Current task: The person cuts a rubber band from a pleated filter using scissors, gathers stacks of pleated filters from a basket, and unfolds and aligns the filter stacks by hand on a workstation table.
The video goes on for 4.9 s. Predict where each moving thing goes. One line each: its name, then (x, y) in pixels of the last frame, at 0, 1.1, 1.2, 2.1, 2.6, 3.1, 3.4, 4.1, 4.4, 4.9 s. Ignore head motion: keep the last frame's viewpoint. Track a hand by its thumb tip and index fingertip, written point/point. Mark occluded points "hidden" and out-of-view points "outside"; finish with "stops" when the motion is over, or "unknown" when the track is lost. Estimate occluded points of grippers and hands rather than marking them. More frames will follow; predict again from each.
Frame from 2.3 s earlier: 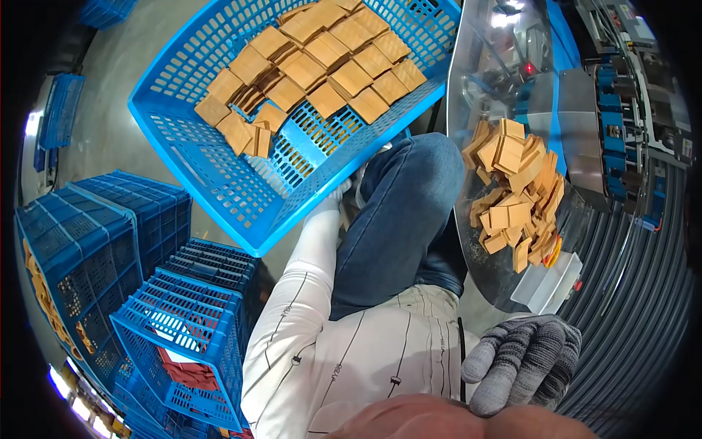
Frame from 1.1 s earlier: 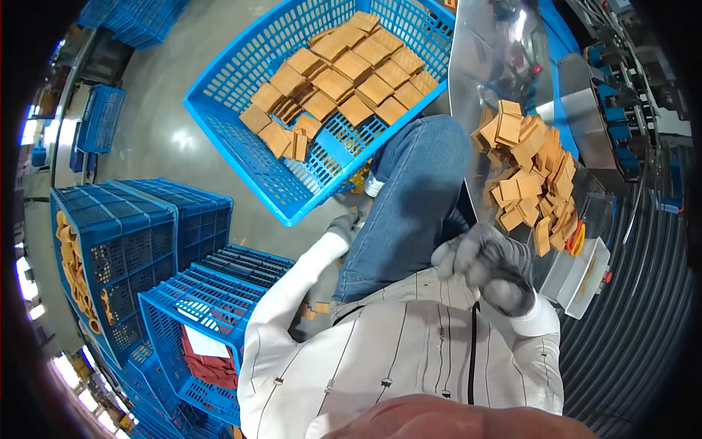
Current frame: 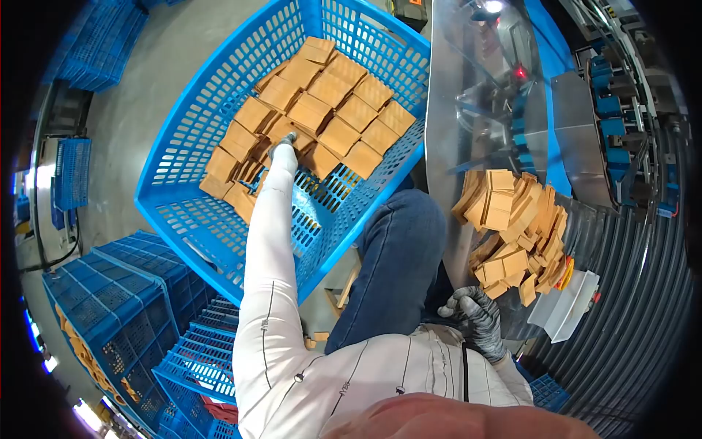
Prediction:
thick stack of tan filter sheets: (287, 133) (519, 341) (521, 332) (517, 326) stops
thin stack of tan filter sheets: hidden hidden hidden (488, 326) (499, 311) (493, 315) (481, 298) (481, 320) (466, 325) (473, 323)
left hand: (295, 134)/(282, 145) (512, 335)/(514, 315) (516, 331)/(516, 320) (521, 334)/(518, 320) (523, 337)/(526, 311) (519, 354)/(518, 312) (502, 338)/(498, 313) (497, 357)/(497, 322) (493, 350)/(492, 335) (509, 350)/(507, 338)
right hand: (468, 299)/(459, 296) (523, 352)/(529, 327) (521, 337)/(544, 323) (533, 360)/(528, 356) (556, 345)/(547, 340) (513, 354)/(534, 324) (484, 331)/(511, 319) (497, 348)/(515, 345) (499, 343)/(497, 327) (497, 332)/(501, 313)

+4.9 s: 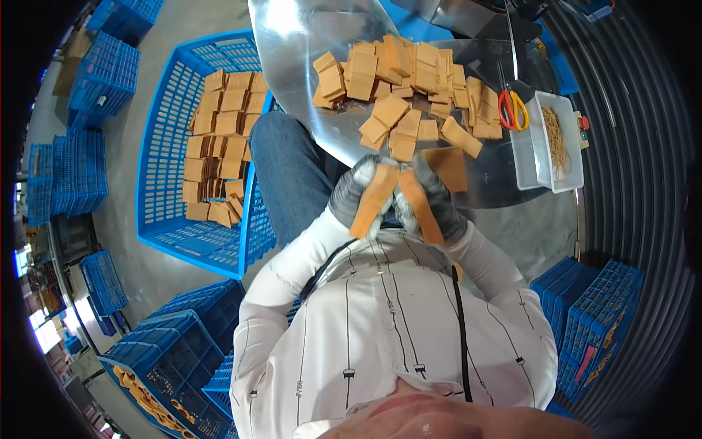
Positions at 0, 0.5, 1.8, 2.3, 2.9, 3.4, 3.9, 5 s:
thick stack of tan filter sheets: (445, 169) (445, 169) (387, 169) (411, 188) (462, 171) stops
thin stack of tan filter sheets: (395, 192) (389, 85) (379, 96) stops
thin stack of tan filter sheets: hidden hidden hidden hidden (467, 165) (451, 164) (420, 181) (426, 192)
left hand: (366, 168)/(387, 167) (385, 88)/(378, 61) (387, 171)/(360, 146) (387, 168)/(386, 153) (463, 175)/(462, 154) (453, 160)/(440, 136) (412, 156)/(418, 158) (419, 155)/(440, 168)
right hand: (410, 182)/(406, 162) (483, 108)/(505, 100) (398, 194)/(403, 185) (456, 188)/(451, 191) (569, 151)/(573, 147) (467, 173)/(483, 161) (425, 206)/(463, 161) (429, 213)/(452, 167)

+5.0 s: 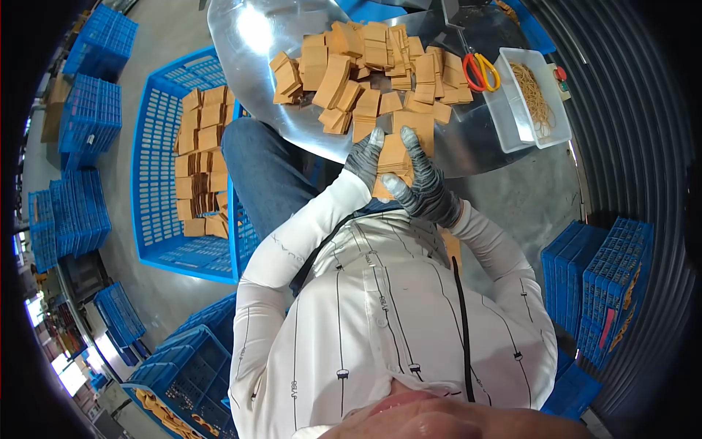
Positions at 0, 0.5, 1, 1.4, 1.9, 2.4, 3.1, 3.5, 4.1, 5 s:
thick stack of tan filter sheets: (417, 128) (417, 128) (417, 128) (417, 128) (410, 131) (389, 144) (393, 164) (428, 122) (436, 198) hidden
thin stack of tan filter sheets: (393, 165) (393, 142) (376, 173) (403, 102) (382, 88) stops
left hand: (375, 127)/(401, 138) (372, 123)/(368, 113) (357, 125)/(383, 131) (400, 82)/(385, 62) (401, 146)/(392, 140) (384, 140)/(378, 126) (371, 151)/(374, 136) (374, 130)/(401, 139) (413, 246)/(426, 235) (202, 197)/(202, 195)
right hand: (391, 182)/(405, 130) (392, 135)/(422, 100) (436, 118)/(428, 116) (470, 54)/(464, 58) (419, 142)/(434, 131) (405, 139)/(416, 123) (402, 160)/(394, 155) (435, 130)/(427, 116) (435, 69)/(425, 73) (350, 142)/(351, 129)

